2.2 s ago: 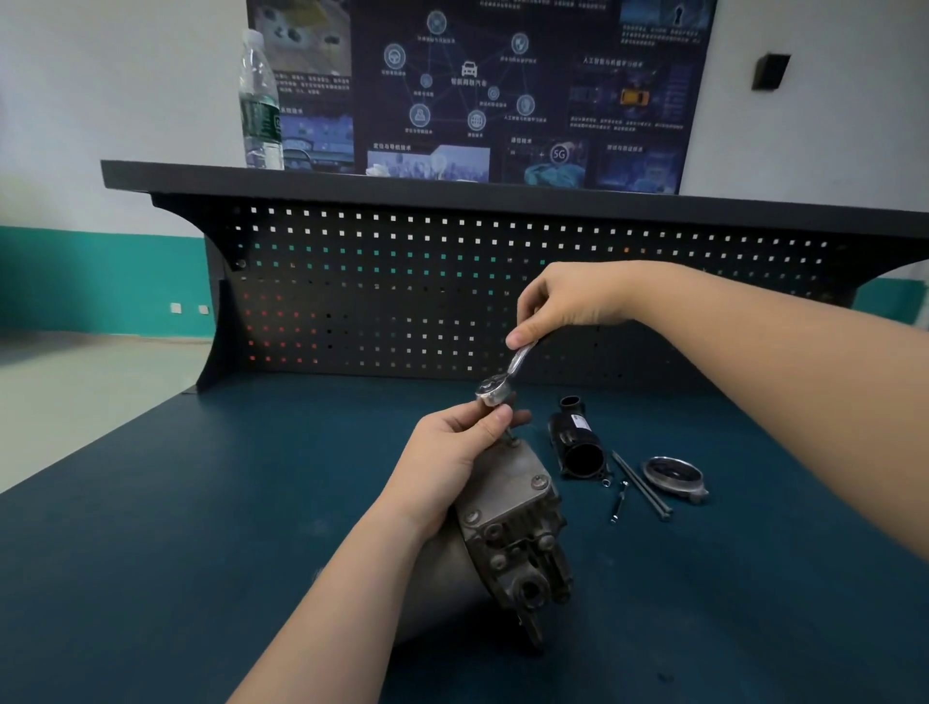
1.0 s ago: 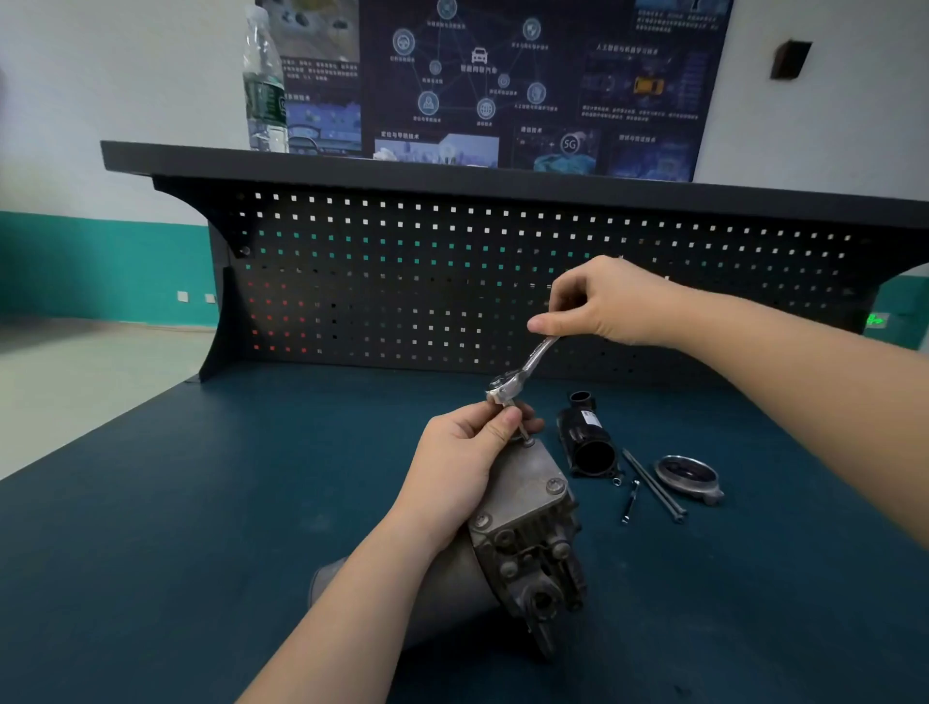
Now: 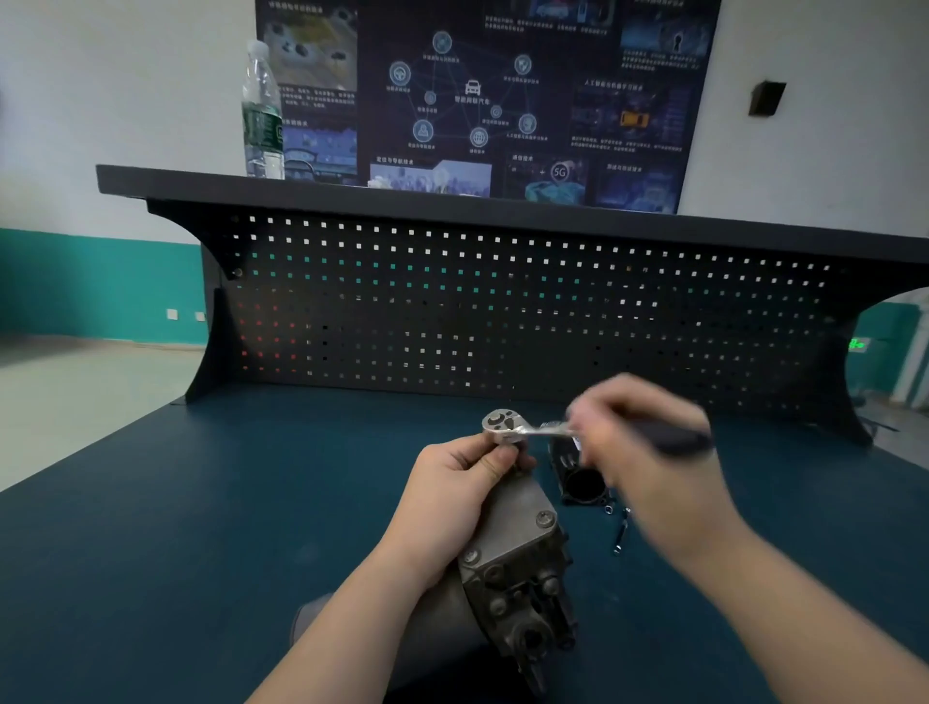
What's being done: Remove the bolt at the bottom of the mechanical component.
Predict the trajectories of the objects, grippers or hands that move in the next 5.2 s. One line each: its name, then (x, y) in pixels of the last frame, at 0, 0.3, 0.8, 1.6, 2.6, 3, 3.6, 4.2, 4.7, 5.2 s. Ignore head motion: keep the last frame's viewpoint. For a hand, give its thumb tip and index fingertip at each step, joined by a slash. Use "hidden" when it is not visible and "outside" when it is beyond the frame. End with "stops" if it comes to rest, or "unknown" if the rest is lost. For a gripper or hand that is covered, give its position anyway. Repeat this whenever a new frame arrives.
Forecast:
ratchet wrench with black handle: (588, 431) (559, 443) (593, 404) (588, 395) (576, 391) (590, 407) (594, 442) (530, 492) (586, 395) (596, 402)
left hand: (517, 446)/(540, 446) (518, 447)/(543, 445) (515, 448)/(545, 439) (521, 445)/(546, 435) (524, 433)/(549, 436) (522, 450)/(543, 461) (528, 450)/(543, 463) (521, 451)/(534, 473) (513, 445)/(542, 449) (520, 448)/(547, 448)
right hand: (559, 414)/(569, 439) (520, 426)/(525, 439) (584, 368)/(613, 397) (578, 372)/(604, 396) (563, 363)/(580, 393) (569, 378)/(596, 414) (566, 402)/(585, 454) (507, 443)/(539, 494) (570, 366)/(584, 401) (586, 374)/(609, 403)

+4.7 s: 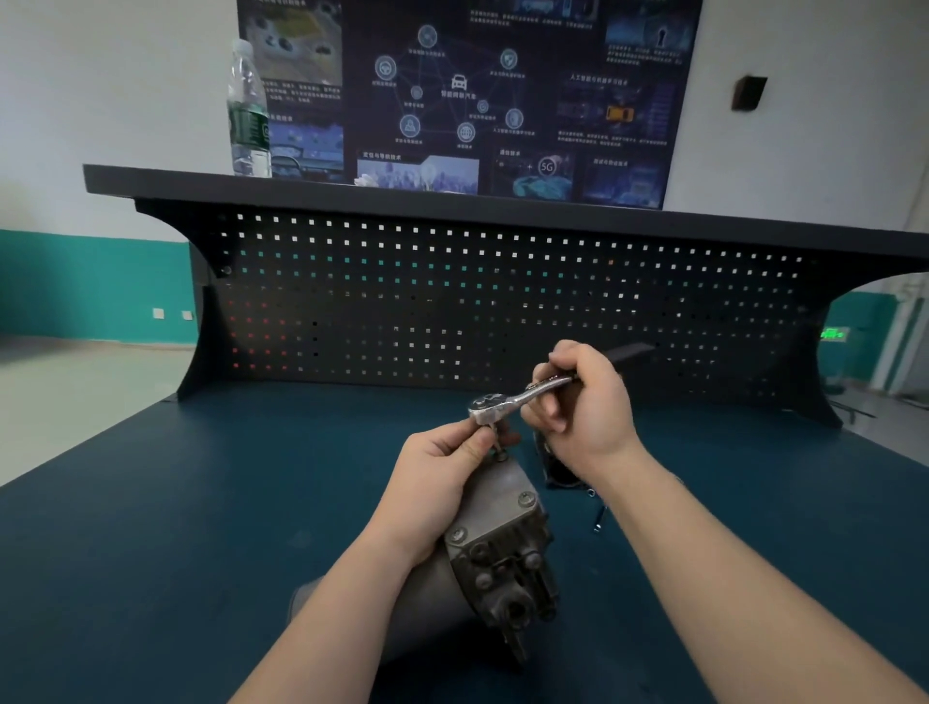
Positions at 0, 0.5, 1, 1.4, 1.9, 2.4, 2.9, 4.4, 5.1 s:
ratchet wrench with black handle: (560, 380) (570, 386) (558, 402) (541, 433) (567, 385) (562, 380) (553, 405) (501, 474) (531, 413)
left hand: (494, 428)/(520, 430) (500, 431)/(524, 429) (503, 435)/(525, 431) (498, 436)/(516, 439) (496, 427)/(515, 428) (493, 430)/(515, 427) (497, 430)/(517, 426) (498, 436)/(512, 465) (497, 417)/(525, 439)
right hand: (546, 354)/(557, 385) (561, 361)/(580, 386) (528, 375)/(552, 413) (516, 400)/(532, 442) (551, 357)/(558, 390) (543, 352)/(556, 388) (518, 377)/(541, 417) (476, 446)/(498, 474) (501, 384)/(544, 416)

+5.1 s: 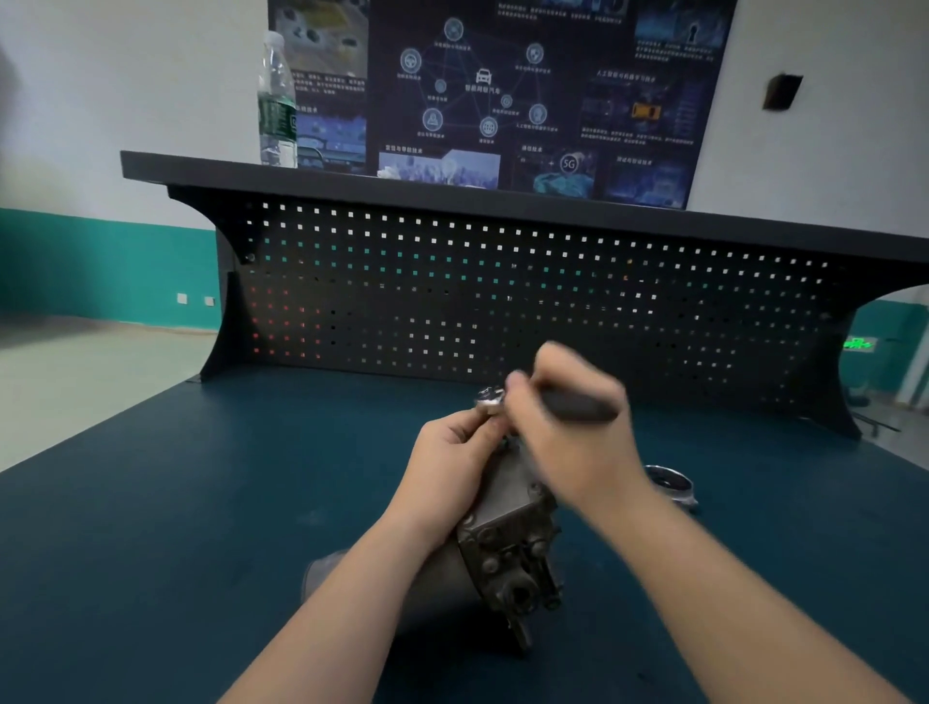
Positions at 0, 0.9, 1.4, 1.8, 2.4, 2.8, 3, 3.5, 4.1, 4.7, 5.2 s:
ratchet wrench with black handle: (543, 402) (574, 401) (565, 366) (587, 385) (579, 373) (586, 396) (597, 358) (590, 377) (550, 367) (583, 369) (576, 366)
left hand: (509, 407)/(536, 428) (511, 413)/(536, 418) (505, 414)/(531, 424) (515, 422)/(544, 415) (518, 418)/(545, 407) (513, 421)/(538, 419) (518, 418)/(544, 405) (514, 425)/(542, 435) (524, 417)/(552, 402) (514, 425)/(544, 427) (515, 425)/(544, 427)
right hand: (514, 373)/(555, 405) (557, 368)/(576, 412) (551, 348)/(581, 369) (566, 359)/(599, 388) (545, 351)/(579, 384) (566, 365)/(593, 404) (571, 333)/(606, 366) (568, 355)/(605, 388) (537, 352)/(559, 364) (566, 354)/(589, 373) (555, 351)/(577, 369)

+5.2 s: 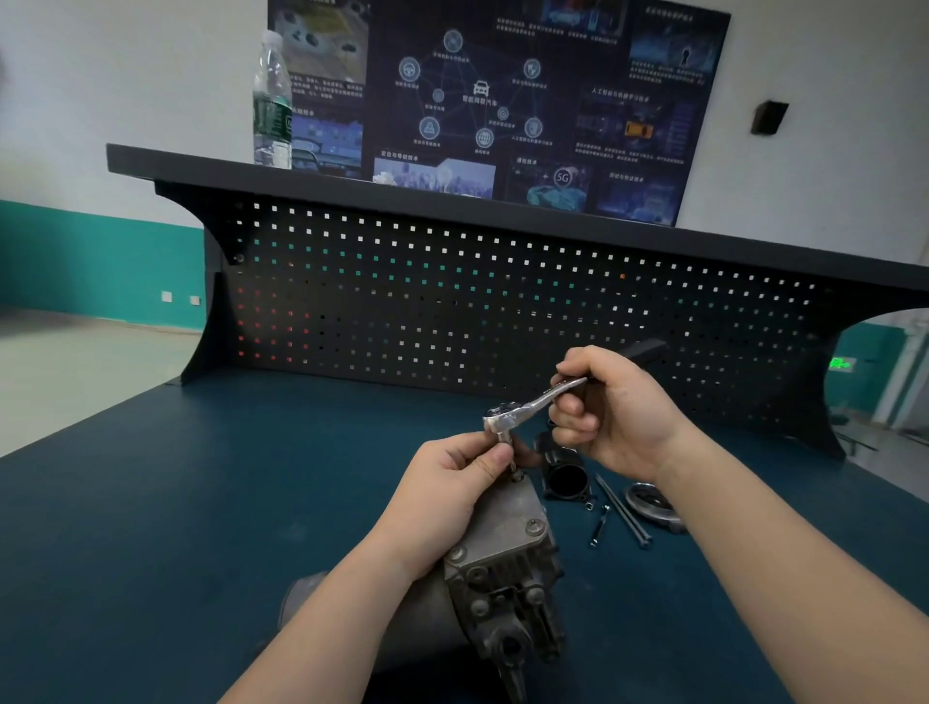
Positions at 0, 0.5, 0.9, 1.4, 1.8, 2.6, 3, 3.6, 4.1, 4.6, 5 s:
ratchet wrench with black handle: (573, 383) (555, 378) (583, 404) (579, 387) (581, 416) (578, 391) (585, 399) (593, 399) (600, 405) (602, 401) (586, 439)
left hand: (509, 443)/(540, 446) (506, 445)/(532, 455) (506, 445)/(540, 452) (520, 465)/(541, 458) (513, 454)/(539, 436) (513, 448)/(535, 449) (517, 447)/(539, 439) (524, 447)/(548, 440) (527, 453)/(552, 440) (527, 449)/(547, 440) (530, 458)/(550, 451)
right hand: (552, 366)/(575, 387) (535, 366)/(561, 386) (564, 384)/(591, 418) (553, 366)/(586, 394) (552, 385)/(581, 427) (556, 365)/(594, 397) (559, 369)/(596, 406) (574, 366)/(614, 402) (579, 372)/(626, 408) (578, 372)/(626, 408) (548, 402)/(586, 452)

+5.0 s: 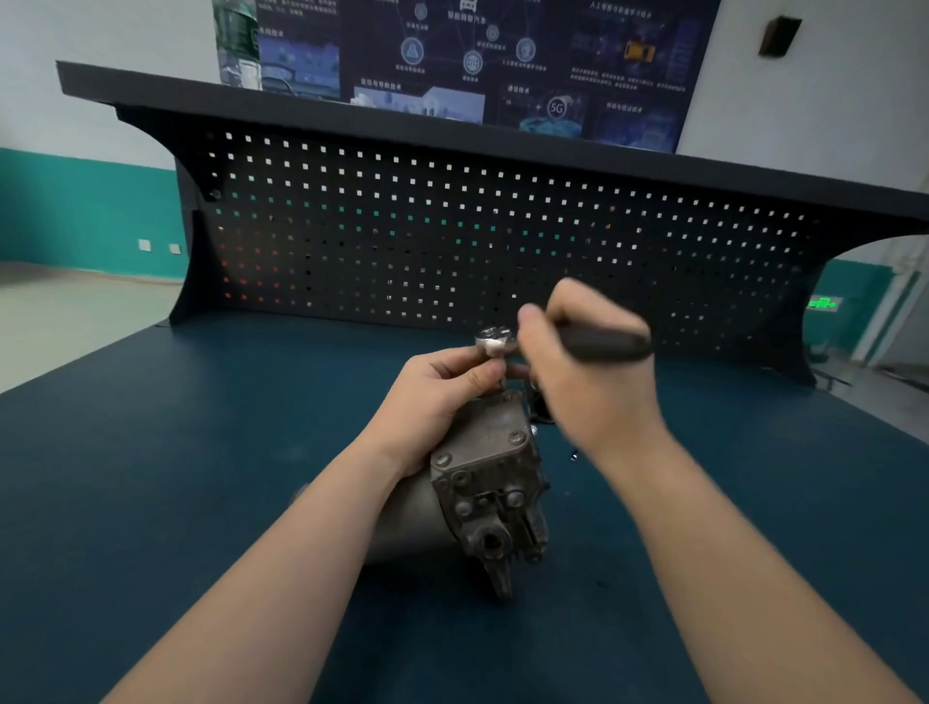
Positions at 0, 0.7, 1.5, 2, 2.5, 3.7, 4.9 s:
ratchet wrench with black handle: (559, 343) (576, 312) (577, 320) (574, 318) (567, 306) (556, 314) (575, 313)
left hand: (508, 366)/(528, 360) (508, 364)/(532, 360) (506, 362)/(529, 370) (511, 366)/(533, 364) (499, 350)/(522, 356) (509, 362)/(533, 375) (521, 366)/(539, 360)
right hand: (524, 310)/(559, 355) (555, 283)/(600, 307) (549, 289)/(577, 329) (557, 296)/(591, 319) (545, 283)/(563, 315) (544, 298)/(557, 312) (551, 297)/(576, 316)

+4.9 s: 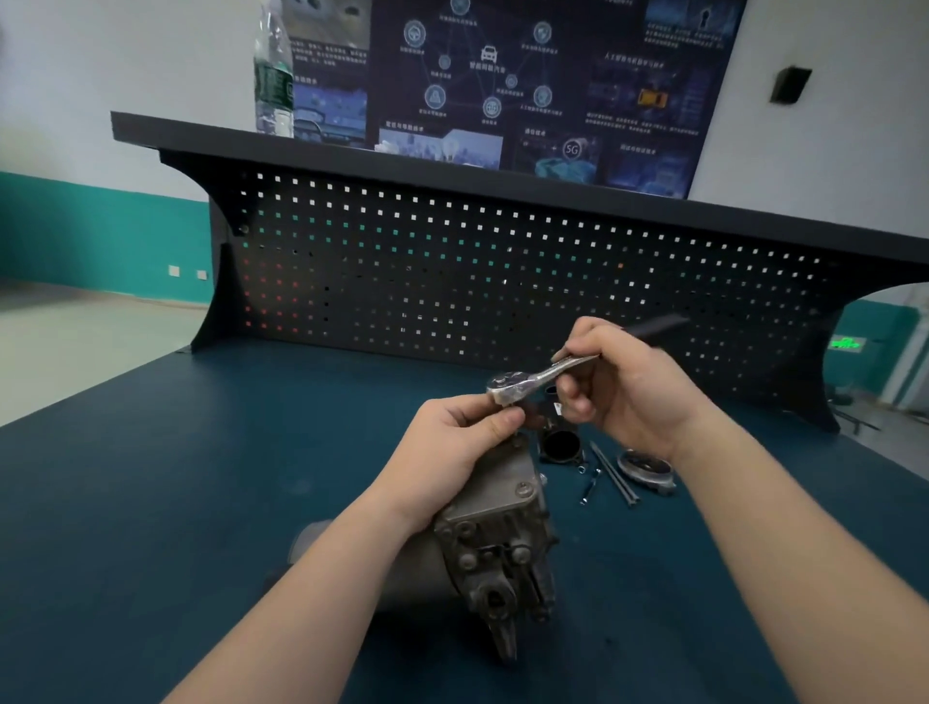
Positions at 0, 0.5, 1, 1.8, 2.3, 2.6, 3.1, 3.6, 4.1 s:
ratchet wrench with black handle: (584, 360) (572, 356) (541, 438) (584, 356) (582, 359) (541, 412) (585, 383) (592, 371) (591, 364)
left hand: (529, 411)/(547, 406) (518, 404)/(538, 404) (524, 400)/(542, 408) (514, 404)/(540, 405) (516, 405)/(543, 404) (515, 415)/(517, 445) (520, 406)/(540, 422) (511, 405)/(535, 412) (515, 405)/(541, 399)
right hand: (560, 342)/(584, 364) (537, 340)/(563, 372) (516, 400)/(539, 442) (561, 336)/(581, 362) (547, 338)/(570, 374) (512, 392)/(537, 417) (549, 363)/(564, 393) (559, 353)/(573, 380) (556, 351)/(579, 368)

